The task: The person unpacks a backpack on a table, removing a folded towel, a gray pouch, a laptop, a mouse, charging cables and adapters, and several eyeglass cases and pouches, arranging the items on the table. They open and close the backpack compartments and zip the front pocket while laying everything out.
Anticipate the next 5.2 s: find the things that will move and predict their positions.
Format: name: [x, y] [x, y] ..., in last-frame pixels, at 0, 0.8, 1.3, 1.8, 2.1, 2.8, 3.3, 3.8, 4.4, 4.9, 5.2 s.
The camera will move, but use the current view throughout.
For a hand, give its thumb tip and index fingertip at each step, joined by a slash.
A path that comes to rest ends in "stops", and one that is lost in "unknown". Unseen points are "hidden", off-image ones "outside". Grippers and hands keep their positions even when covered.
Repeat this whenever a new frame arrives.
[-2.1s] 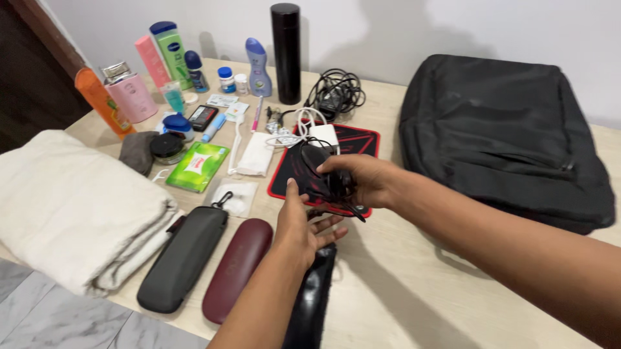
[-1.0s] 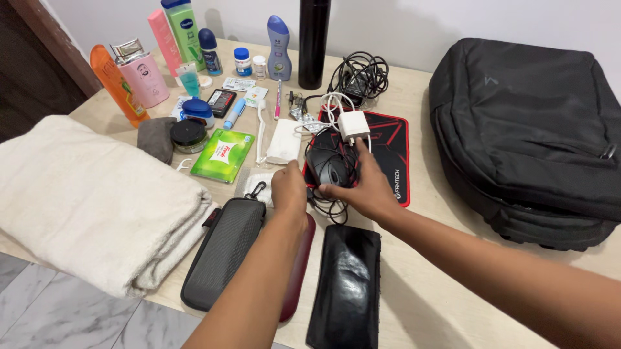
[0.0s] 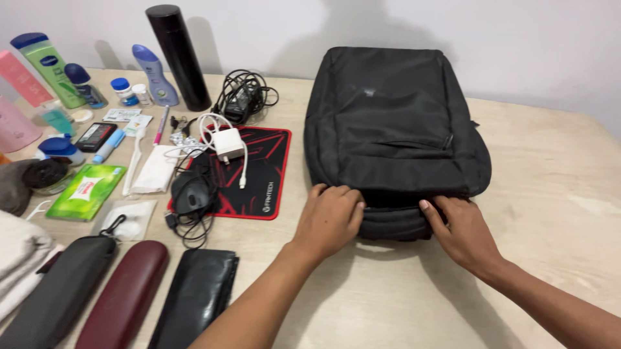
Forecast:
black Lenovo laptop: hidden [382, 172] [382, 172] [379, 172] [386, 168] [399, 166] [403, 173] [390, 180] [389, 182] [386, 180] [393, 175]
left hand: [360, 204]/[359, 205] [344, 104]/[344, 102] [341, 171]/[314, 164] [333, 166]/[310, 171] [337, 172]/[323, 177] [358, 190]/[340, 197] [361, 192]/[339, 177] [351, 148]/[385, 96] [366, 150]/[383, 96] [367, 140]/[377, 95] [369, 142]/[378, 91]
right hand: [423, 204]/[429, 206] [384, 118]/[385, 74] [374, 136]/[377, 91] [376, 147]/[385, 86] [375, 137]/[381, 84] [372, 133]/[377, 84] [403, 137]/[398, 90] [429, 167]/[454, 166] [447, 176]/[440, 187] [447, 177]/[438, 195] [448, 171]/[432, 182]

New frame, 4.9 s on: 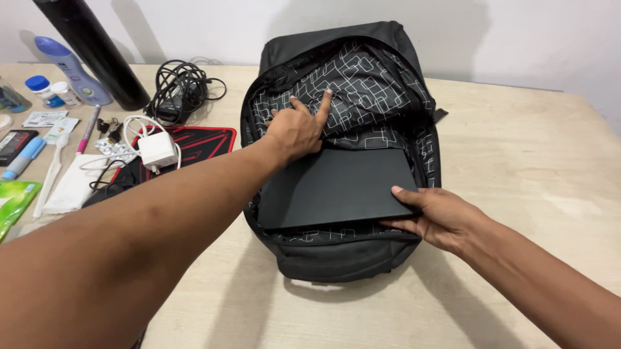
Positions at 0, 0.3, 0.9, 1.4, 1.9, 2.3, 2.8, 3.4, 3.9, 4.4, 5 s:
black backpack: [340, 147] [342, 145] [351, 143] [357, 147] [354, 143] [352, 146] [356, 146] [359, 128] [359, 125] [358, 110] [347, 95]
black Lenovo laptop: [338, 188] [341, 185] [345, 200] [346, 211] [347, 223] [354, 239] [361, 240] [357, 214] [363, 213] [351, 207] [386, 234]
left hand: [320, 141]/[327, 90] [321, 144]/[325, 86] [277, 179]/[255, 165] [288, 238]/[273, 196] [281, 219]/[271, 189] [250, 199]/[229, 184] [344, 220]/[373, 192] [342, 139]/[360, 112] [346, 157]/[394, 127] [359, 131]/[405, 106] [335, 131]/[383, 114]
right hand: [398, 187]/[393, 205] [394, 183]/[382, 193] [420, 166]/[397, 177] [411, 172]/[389, 178] [422, 218]/[399, 227] [419, 226]/[403, 233] [410, 218]/[400, 224] [405, 222]/[403, 225] [414, 201]/[410, 212] [395, 216]/[400, 209] [453, 266]/[468, 243]

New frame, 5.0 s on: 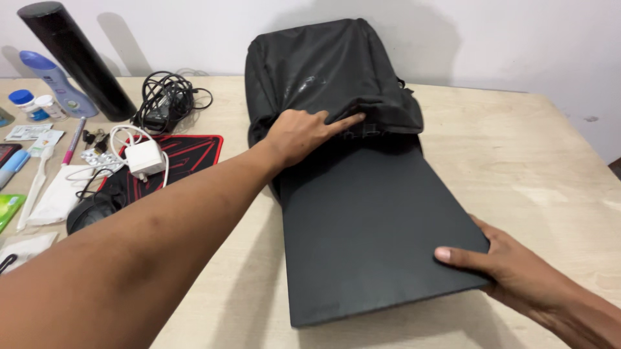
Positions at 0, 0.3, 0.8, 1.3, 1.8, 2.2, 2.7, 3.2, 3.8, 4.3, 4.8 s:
black backpack: [330, 97] [338, 99] [340, 113] [340, 113] [340, 113] [340, 112] [343, 99] [348, 93] [364, 104] [413, 114] [441, 133]
black Lenovo laptop: [374, 228] [378, 238] [376, 246] [365, 245] [368, 249] [363, 242] [353, 232] [321, 250] [258, 282] [228, 264] [237, 228]
left hand: [320, 130]/[364, 113] [335, 151]/[373, 138] [307, 232]/[272, 211] [312, 235]/[314, 254] [322, 241]/[322, 252] [322, 242]/[317, 245] [322, 238]/[309, 242] [292, 276]/[280, 270] [217, 321]/[212, 305] [184, 304]/[189, 299] [184, 273]/[196, 267]
right hand: [435, 251]/[449, 231] [433, 264]/[445, 242] [429, 259]/[437, 242] [419, 254]/[419, 253] [370, 204]/[350, 161] [369, 157]/[338, 142] [368, 136]/[339, 122] [367, 132]/[343, 116] [385, 130]/[359, 126] [448, 158]/[411, 144] [503, 198]/[453, 168]

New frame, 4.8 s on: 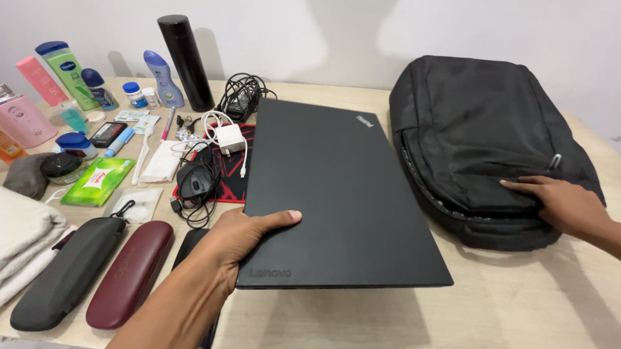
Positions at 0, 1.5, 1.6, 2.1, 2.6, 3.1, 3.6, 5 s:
black backpack: [490, 150] [507, 153] stops
black Lenovo laptop: [335, 189] [345, 129] [346, 132] [342, 134] [344, 133] [346, 135] [346, 136] [342, 133]
left hand: [296, 215]/[292, 220] [291, 129]/[305, 142] [295, 132]/[301, 148] [302, 144]/[292, 152] [305, 141]/[294, 147] [309, 145]/[296, 150] [308, 146]/[294, 149] [345, 139]/[346, 142]
right hand: [552, 210]/[503, 180] [377, 128]/[388, 143] [377, 129]/[389, 143] [372, 131]/[383, 140] [374, 134]/[386, 141] [376, 136]/[387, 144] [376, 137]/[389, 144] [386, 140]/[395, 147]

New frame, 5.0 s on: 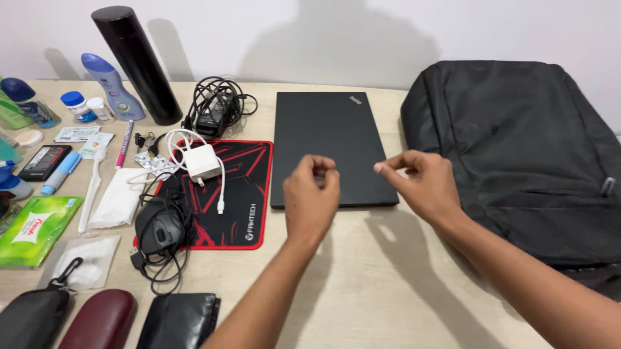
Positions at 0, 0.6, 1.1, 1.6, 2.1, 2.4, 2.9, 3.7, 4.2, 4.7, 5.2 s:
black backpack: [519, 165] [495, 179] [468, 175] [453, 189] [446, 195] [448, 194] [449, 191] [455, 193] [420, 201] [414, 193] [419, 196]
left hand: [331, 166]/[332, 169] [471, 220]/[461, 220] [492, 222]/[483, 200] [511, 238]/[494, 220] [581, 230]/[556, 223] [584, 220]/[569, 215] [495, 218]/[480, 213] [580, 203]/[597, 185] [588, 193]/[597, 170] [553, 147]/[570, 143] [556, 158]/[559, 164]
right hand: [378, 164]/[388, 170] [559, 188]/[555, 170] [583, 206]/[575, 185] [572, 217]/[568, 207] [581, 219]/[566, 203] [577, 235]/[567, 211] [570, 233]/[576, 224] [563, 174]/[552, 166] [569, 193]/[558, 186] [573, 165]/[573, 156] [598, 186]/[602, 184]

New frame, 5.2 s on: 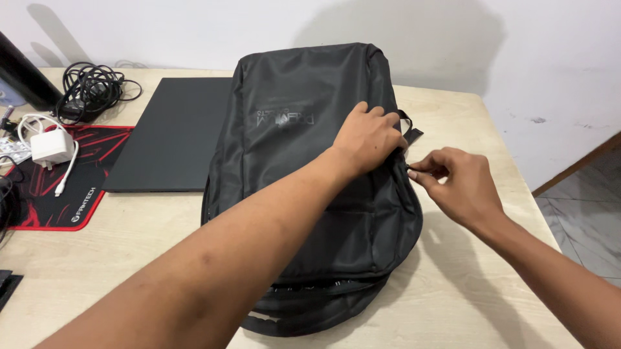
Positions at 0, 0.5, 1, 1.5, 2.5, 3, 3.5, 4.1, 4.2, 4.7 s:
black backpack: [312, 184] [314, 188] [309, 189] [309, 193] [305, 179] [308, 183] [310, 180] [310, 188] [307, 185] [307, 172]
left hand: [392, 144]/[400, 151] [402, 139]/[406, 135] [418, 190]/[428, 218] [419, 216]/[425, 227] [397, 238]/[383, 247] [389, 245]/[377, 249] [379, 260]/[367, 275] [320, 274]/[314, 246] [307, 246]/[302, 229] [326, 214]/[320, 244]
right hand: [412, 173]/[420, 171] [425, 198]/[427, 193] [428, 210]/[428, 201] [401, 196]/[408, 201] [393, 164]/[401, 174] [401, 241]/[385, 233] [402, 222]/[392, 218] [402, 276]/[395, 249] [385, 262]/[382, 244] [358, 211]/[361, 202]

